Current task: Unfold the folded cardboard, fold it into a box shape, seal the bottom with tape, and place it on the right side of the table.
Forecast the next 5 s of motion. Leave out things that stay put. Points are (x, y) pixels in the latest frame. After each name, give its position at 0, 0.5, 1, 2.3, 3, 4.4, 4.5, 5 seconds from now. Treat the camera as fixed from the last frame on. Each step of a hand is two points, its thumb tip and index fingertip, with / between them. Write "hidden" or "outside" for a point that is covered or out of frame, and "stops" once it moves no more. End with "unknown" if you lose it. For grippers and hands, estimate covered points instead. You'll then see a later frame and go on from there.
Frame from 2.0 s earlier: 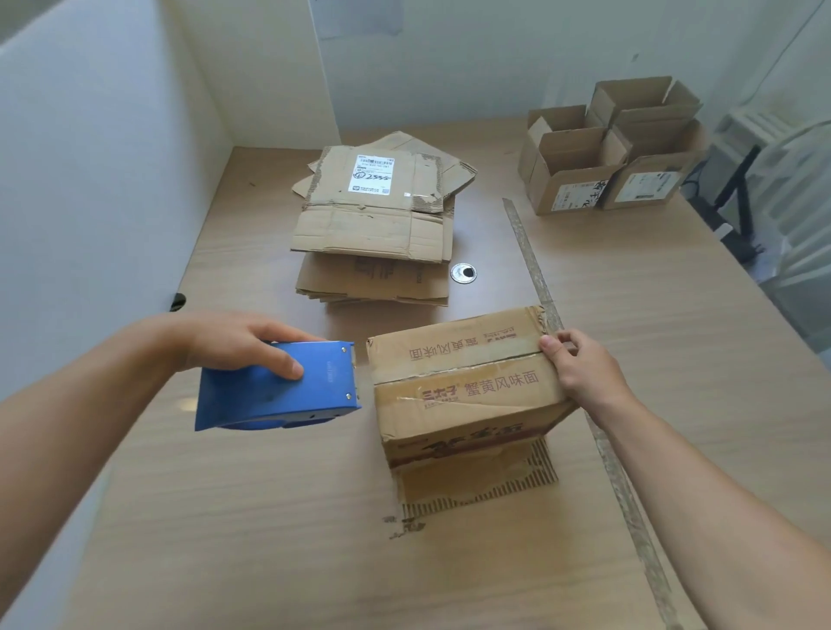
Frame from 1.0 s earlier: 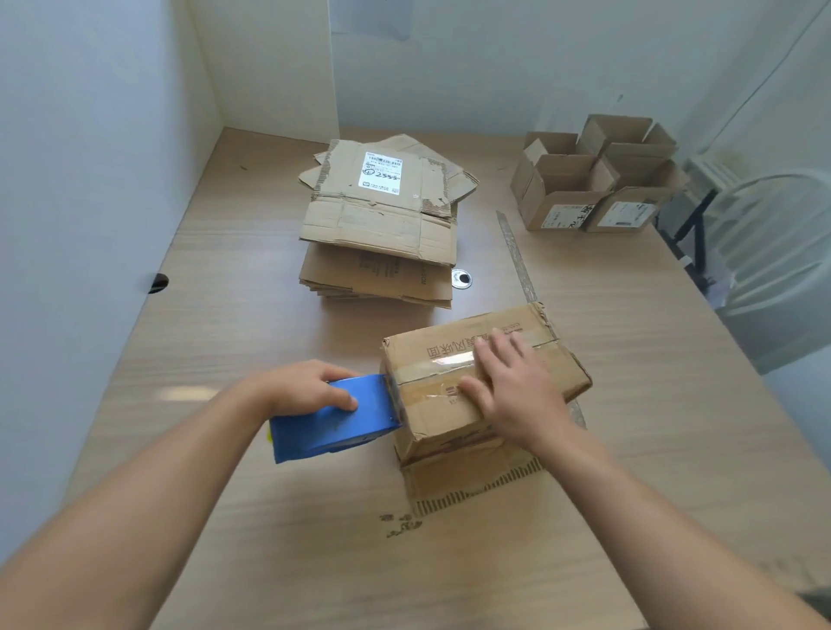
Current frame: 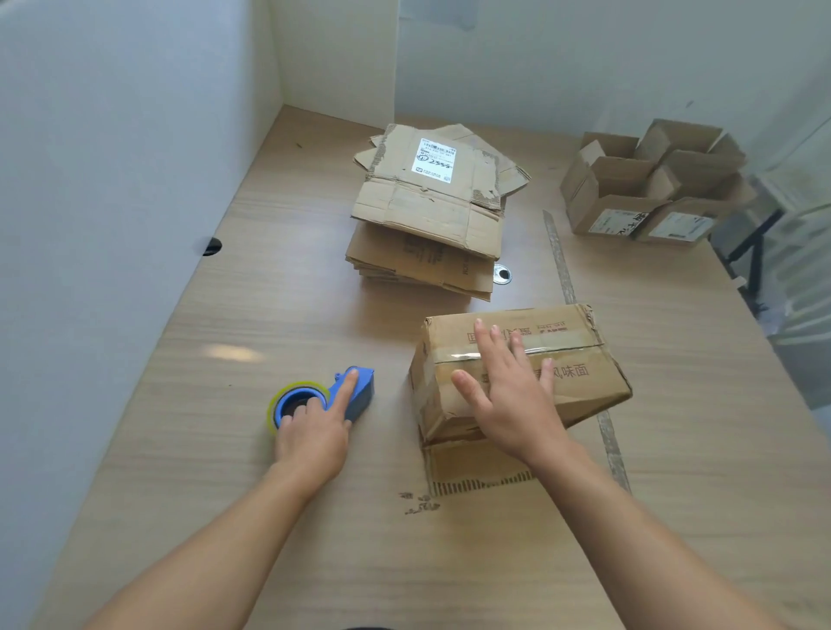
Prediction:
large cardboard box with red print and dark stripe: (517, 383) (518, 384) (538, 384) (618, 366) (622, 397) (647, 402) (626, 397) (644, 412)
left hand: (351, 415)/(348, 367) (456, 323)/(419, 320) (489, 343)/(442, 333) (491, 292)/(514, 302) (477, 360)/(481, 361) (498, 379)/(495, 352) (470, 373)/(481, 357) (492, 375)/(484, 346)
right hand: (457, 367)/(478, 318) (560, 320)/(591, 311) (534, 343)/(596, 323) (670, 349)/(654, 323) (689, 355)/(651, 358) (704, 365)/(703, 336) (702, 363)/(701, 332) (564, 432)/(543, 425)

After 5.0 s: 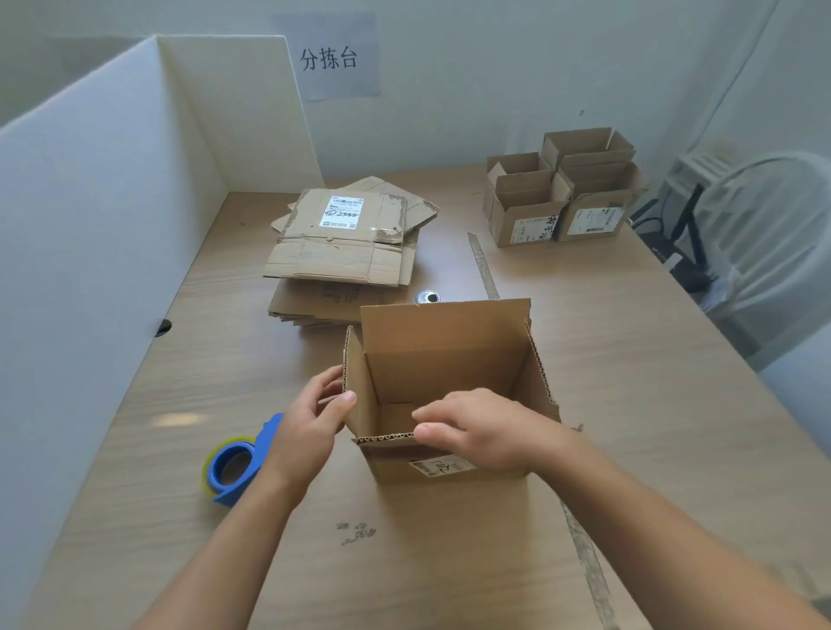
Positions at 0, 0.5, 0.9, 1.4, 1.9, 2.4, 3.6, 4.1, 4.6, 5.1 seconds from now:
large cardboard box with red print and dark stripe: (448, 394) (465, 394) (521, 390) (649, 294) (653, 240) (659, 230) (643, 233) stops
cardboard box with white handwritten label: (339, 236) (339, 236) (339, 236) (339, 236) (339, 236) (339, 236) (339, 236) (339, 236) (340, 235) (419, 241)
left hand: (354, 390)/(351, 365) (332, 418)/(336, 393) (381, 397)/(384, 374) (532, 311)/(525, 299) (550, 261)/(534, 254) (558, 248)/(545, 242) (531, 243)/(521, 236) (372, 266)/(365, 253) (324, 276)/(330, 260) (327, 240)/(335, 222)
right hand: (415, 428)/(415, 427) (412, 482)/(417, 422) (478, 442)/(482, 381) (623, 319)/(625, 276) (648, 262)/(647, 228) (660, 250)/(653, 218) (614, 226)/(627, 228) (435, 241)/(441, 239) (400, 257)/(408, 250) (485, 259)/(511, 242)

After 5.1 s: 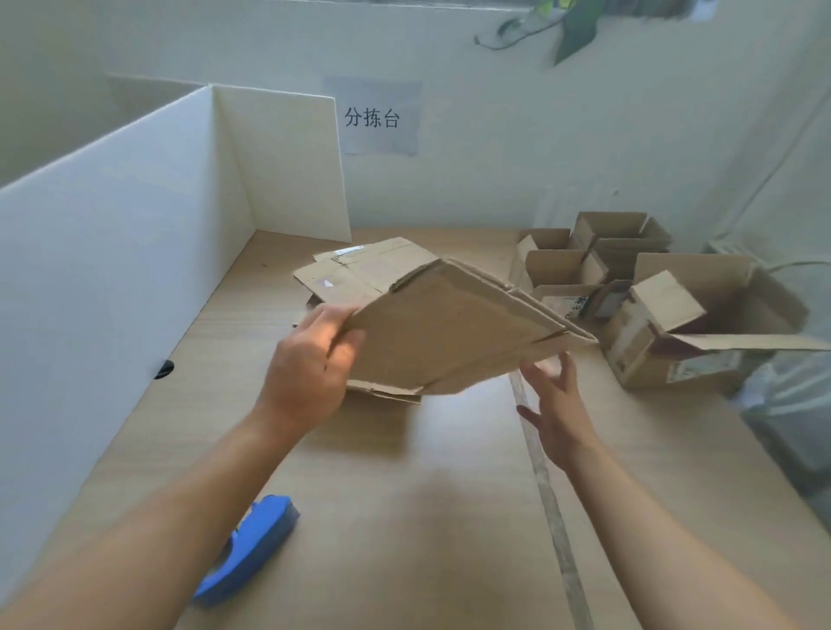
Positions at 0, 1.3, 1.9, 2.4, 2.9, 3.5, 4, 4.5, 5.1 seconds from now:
blue tape dispenser: (247, 551) (247, 551) (247, 551) (247, 551) (247, 551) (252, 540) (286, 537) (387, 570) (403, 572)
cardboard box with white handwritten label: (448, 325) (425, 567) (442, 596) (437, 606) (428, 602) (428, 601) (434, 606) outside outside
left hand: (354, 333)/(366, 311) (350, 564)/(318, 506) (383, 576)/(371, 547) (375, 589)/(362, 563) (321, 563)/(314, 524) (265, 558)/(255, 502) (283, 559)/(276, 495) (396, 617)/(412, 560) outside/(440, 570)
right hand: (520, 358)/(549, 339) (492, 565)/(517, 499) (497, 576)/(487, 532) (442, 591)/(441, 558) (422, 586)/(416, 553) (417, 586)/(410, 545) (418, 568)/(414, 530) (451, 563)/(437, 535) (582, 531)/(581, 545)

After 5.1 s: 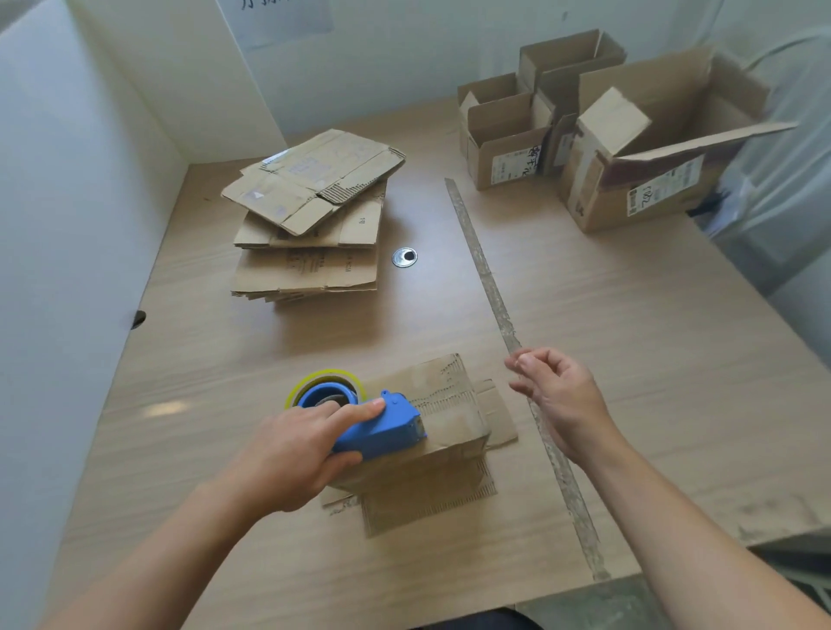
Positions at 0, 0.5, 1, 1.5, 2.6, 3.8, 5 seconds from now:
blue tape dispenser: (360, 420) (360, 420) (359, 422) (353, 427) (168, 481) (292, 487) (231, 462)
cardboard box with white handwritten label: (422, 442) (422, 442) (420, 444) (405, 447) (363, 435) (350, 441) (342, 440)
left hand: (353, 459)/(376, 404) (356, 457)/(378, 402) (355, 457)/(378, 397) (356, 440)/(379, 379) (187, 472)/(210, 448) (304, 448)/(302, 443) (367, 411)/(287, 387)
right hand: (521, 355)/(518, 365) (487, 385)/(502, 386) (472, 387)/(501, 360) (448, 381)/(465, 386) (449, 378)/(448, 367) (449, 376)/(446, 382) (388, 408)/(439, 379)

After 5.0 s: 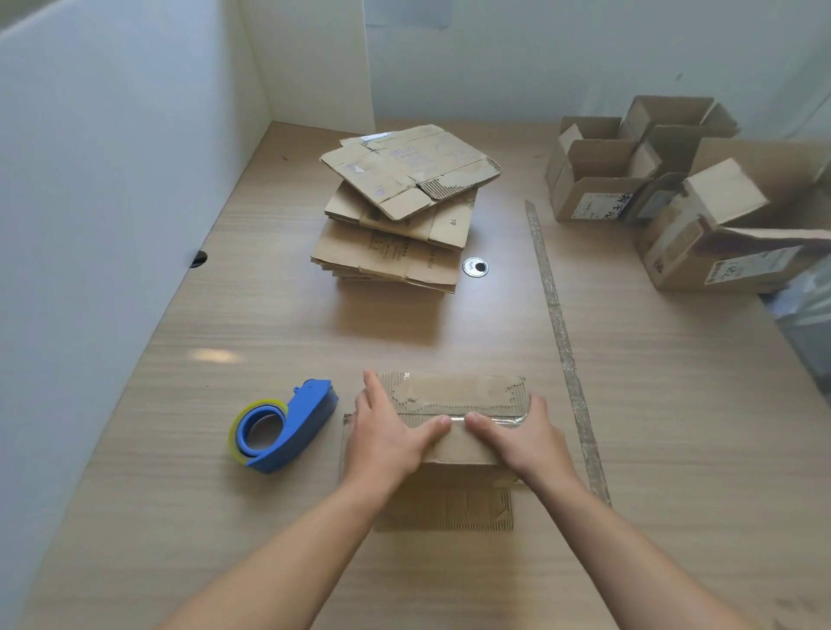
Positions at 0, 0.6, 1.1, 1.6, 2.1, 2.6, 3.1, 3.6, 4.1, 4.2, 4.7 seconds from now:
cardboard box with white handwritten label: (448, 439) (446, 440) (445, 428) (473, 391) (480, 391) (483, 398) (485, 404) (473, 410) (484, 390) stops
left hand: (447, 412)/(363, 367) (391, 407)/(374, 373) (379, 379)/(375, 357) (425, 375)/(416, 336) (422, 397)/(422, 363) (478, 436)/(473, 371) (453, 473)/(478, 469) (477, 490)/(475, 446) (479, 464)/(470, 426) (470, 461)/(459, 422) (438, 454)/(430, 423)
right hand: (466, 415)/(512, 398) (509, 411)/(506, 405) (538, 390)/(517, 390) (564, 376)/(546, 371) (614, 361)/(575, 358) (590, 363)/(586, 332) (528, 365)/(514, 335) (512, 375)/(505, 345) (505, 417)/(492, 391) (500, 435)/(488, 410) (471, 466)/(467, 426)

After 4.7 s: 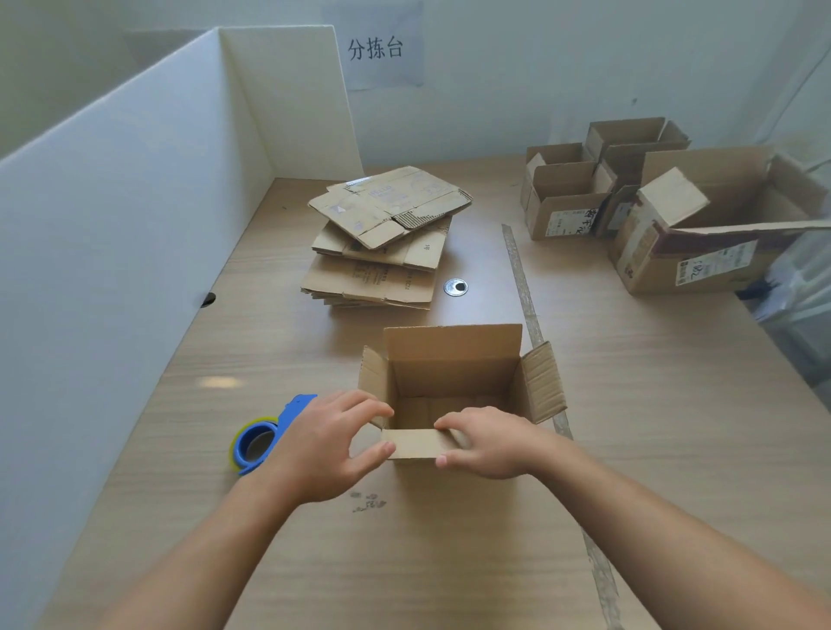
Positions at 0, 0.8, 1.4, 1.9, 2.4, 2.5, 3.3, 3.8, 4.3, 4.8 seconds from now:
cardboard box with white handwritten label: (457, 394) (560, 311) (574, 242) (578, 231) stops
cardboard box with faint purple markings: (390, 204) (390, 204) (390, 204) (390, 204) (390, 204) (392, 199) (394, 250) (420, 283) (438, 342) (425, 401)
left hand: (393, 439)/(391, 416) (418, 349)/(412, 333) (494, 268)/(489, 255) (499, 270)/(493, 259) (425, 240)/(418, 227) (411, 239)/(406, 223) (336, 292)/(350, 281) (361, 257)/(334, 253) (378, 361)/(351, 301) (374, 433)/(340, 376)
right hand: (433, 455)/(435, 423) (523, 366)/(525, 331) (564, 270)/(560, 247) (576, 248)/(566, 233) (486, 234)/(491, 232) (467, 240)/(473, 239) (441, 226)/(453, 218) (477, 261)/(495, 253) (492, 328)/(511, 286) (501, 399)/(513, 350)

